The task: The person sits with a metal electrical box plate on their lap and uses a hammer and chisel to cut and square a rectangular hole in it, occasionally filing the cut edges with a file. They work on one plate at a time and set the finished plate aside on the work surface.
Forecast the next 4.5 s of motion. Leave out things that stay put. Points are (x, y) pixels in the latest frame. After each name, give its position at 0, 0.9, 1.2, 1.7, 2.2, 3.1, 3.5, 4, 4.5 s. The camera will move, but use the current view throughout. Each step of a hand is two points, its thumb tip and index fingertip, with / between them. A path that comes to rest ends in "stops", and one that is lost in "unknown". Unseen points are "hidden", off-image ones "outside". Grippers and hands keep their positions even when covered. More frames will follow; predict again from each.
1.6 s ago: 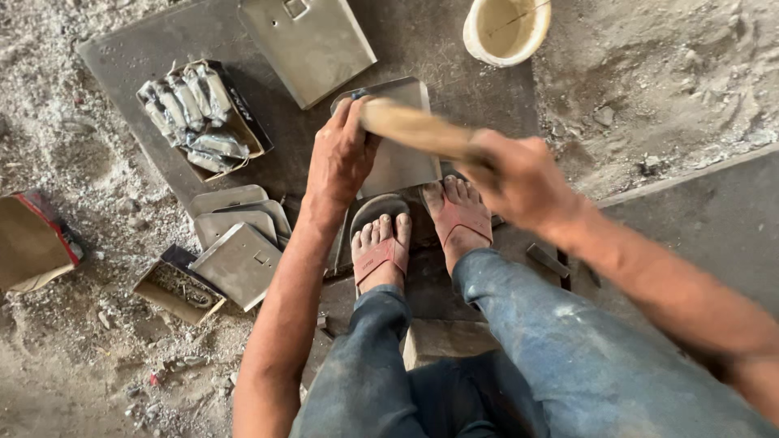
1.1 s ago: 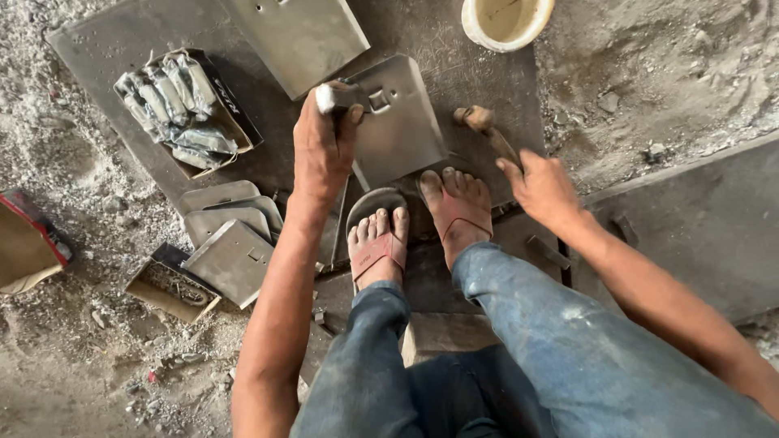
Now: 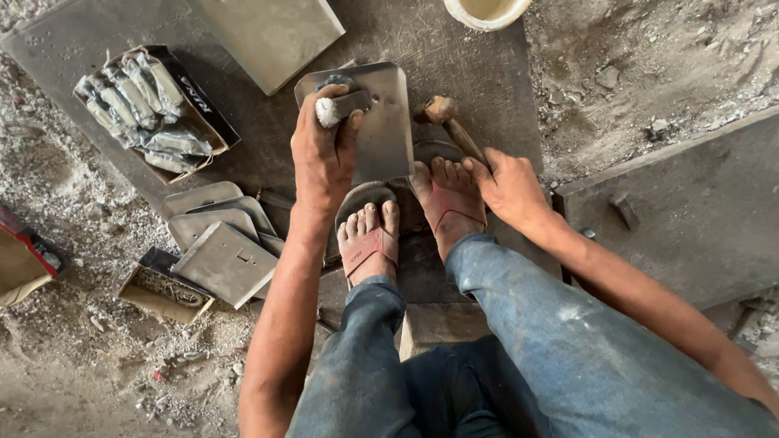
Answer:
wooden-handled hammer: (463, 139) (598, 111) (476, 107) (464, 114) (626, 84) (626, 49) (470, 97) (481, 96) (491, 99)
steel chisel: (336, 108) (365, 102) (365, 106) (363, 110) (369, 105) (341, 106) (373, 104) (375, 106) (375, 110)
left hand: (359, 110)/(341, 87) (376, 111)/(361, 83) (375, 116)/(362, 88) (374, 116)/(359, 89) (379, 113)/(363, 87) (366, 111)/(352, 88) (377, 111)/(365, 80) (378, 115)/(365, 87) (383, 114)/(368, 86)
right hand: (468, 160)/(487, 170) (530, 149)/(524, 178) (478, 123)/(470, 163) (469, 131)/(467, 169) (555, 122)/(526, 146) (629, 103)/(571, 142) (485, 129)/(498, 123) (495, 134)/(503, 130) (494, 127)/(501, 142)

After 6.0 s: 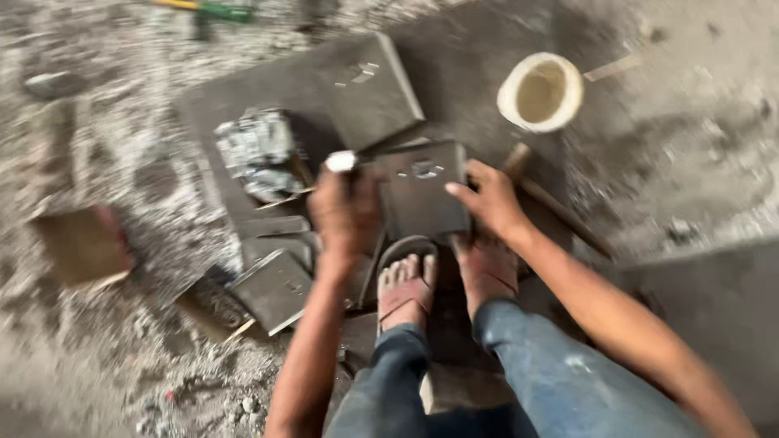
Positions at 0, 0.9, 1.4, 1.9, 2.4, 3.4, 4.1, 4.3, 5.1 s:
wooden-handled hammer: (548, 201) (548, 201) (524, 189) (495, 180) (518, 173) stops
metal plate with square hole: (422, 190) (438, 172) (428, 168) (426, 168) (436, 185) (452, 201) (460, 208) (457, 209) (450, 204)
steel chisel: (342, 168) (347, 210) (349, 233) stops
left hand: (369, 169)/(357, 171) (412, 177)/(387, 163) (409, 177)/(394, 179) (409, 174)/(397, 175) (397, 192)/(409, 192) (416, 213)/(434, 226) (419, 213)/(434, 226) (420, 216)/(433, 234) (410, 212)/(424, 213)
right hand: (446, 182)/(452, 173) (520, 193)/(536, 178) (530, 223)/(526, 215) (503, 205)/(507, 187) (512, 224)/(528, 191) (469, 199)/(466, 177) (480, 205)/(473, 197) (481, 209)/(476, 207) (481, 212)/(472, 202)

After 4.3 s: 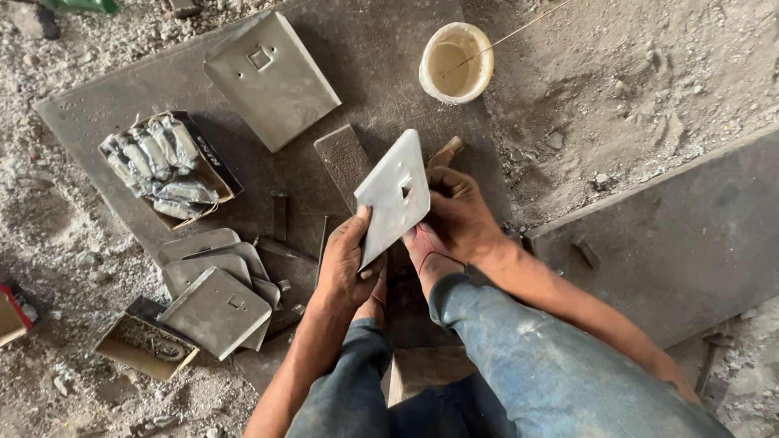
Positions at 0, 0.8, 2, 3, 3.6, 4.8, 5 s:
metal plate with square hole: (393, 198) (387, 194) (336, 172) (356, 182) (357, 178) stops
thin metal file: (321, 249) (321, 249) (321, 249) (321, 249) (314, 237) (329, 140) (339, 133)
left hand: (361, 210)/(379, 225) (350, 207)/(366, 205) (320, 208)/(316, 201) (322, 181)/(319, 194) (329, 246)/(312, 249) (309, 191)/(293, 185) (310, 186)/(294, 180)
right hand: (421, 193)/(416, 191) (421, 195)/(411, 186) (461, 164)/(460, 155) (433, 206)/(441, 177) (392, 168)/(394, 167) (379, 171)/(374, 157) (377, 172)/(371, 157)

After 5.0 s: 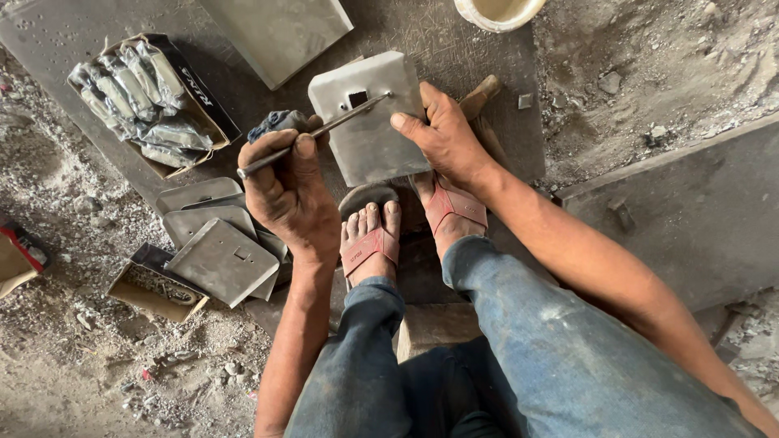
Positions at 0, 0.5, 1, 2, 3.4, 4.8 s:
metal plate with square hole: (371, 120) (377, 113) (346, 113) (349, 115) (368, 114) (362, 116)
thin metal file: (314, 134) (351, 159) (461, 95) hidden (260, 123) (332, 154)
left hand: (313, 140)/(293, 132) (360, 152)/(360, 144) (445, 110)/(453, 89) unknown
right hand: (391, 119)/(386, 101) (402, 112)/(400, 100) (397, 111)/(401, 94) (391, 87)/(386, 80) (390, 111)/(393, 96) (383, 112)/(400, 98)

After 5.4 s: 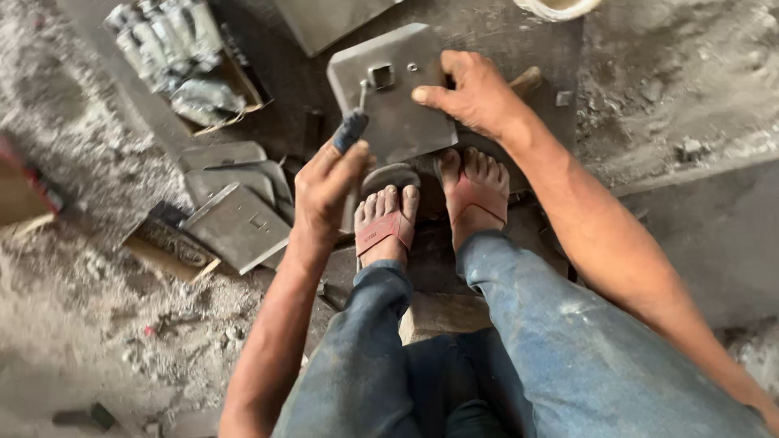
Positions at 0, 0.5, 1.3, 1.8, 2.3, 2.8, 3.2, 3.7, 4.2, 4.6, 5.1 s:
wooden-handled hammer: (525, 84) (525, 84) (525, 84) (525, 84) (525, 84) (525, 128) (477, 93) (445, 101) (434, 89) (429, 94) (419, 85)
metal plate with square hole: (391, 95) (421, 116) (393, 93) (390, 98) (393, 96) (380, 81) (382, 79) (386, 84) (387, 84) (385, 84) (405, 86)
thin metal file: (358, 128) (360, 139) (364, 157) (245, 67) hidden hidden hidden hidden hidden hidden hidden
right hand: (413, 95)/(427, 87) (411, 88)/(425, 81) (410, 91)/(418, 82) (412, 95)/(426, 89) (428, 103)/(452, 93) (524, 152)/(545, 139) (500, 134)/(500, 105) (476, 115)/(470, 84) (465, 111)/(469, 71) (461, 115)/(467, 80) (461, 117)/(461, 76)

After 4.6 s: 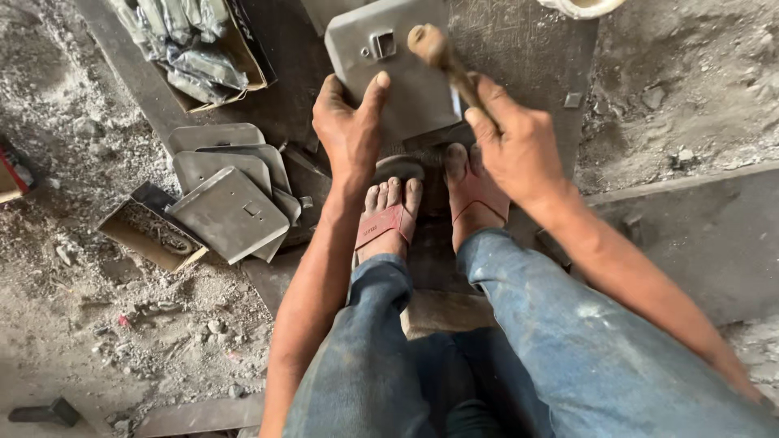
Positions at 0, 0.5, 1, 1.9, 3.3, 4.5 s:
wooden-handled hammer: (460, 80) (459, 69) (452, 71) (453, 62) (456, 87) (458, 74)
metal plate with square hole: (393, 73) (413, 77) (418, 71) (416, 67) (424, 68) (423, 70)
left hand: (383, 69)/(367, 81) (403, 75)/(377, 96) (409, 70)/(380, 96) (397, 74)/(374, 100) (402, 75)/(375, 106) (403, 77)/(379, 102)
right hand: (471, 109)/(480, 73) (473, 110)/(477, 68) (463, 99)/(468, 59) (467, 94)/(471, 51) (473, 116)/(476, 77) (469, 109)/(474, 69)

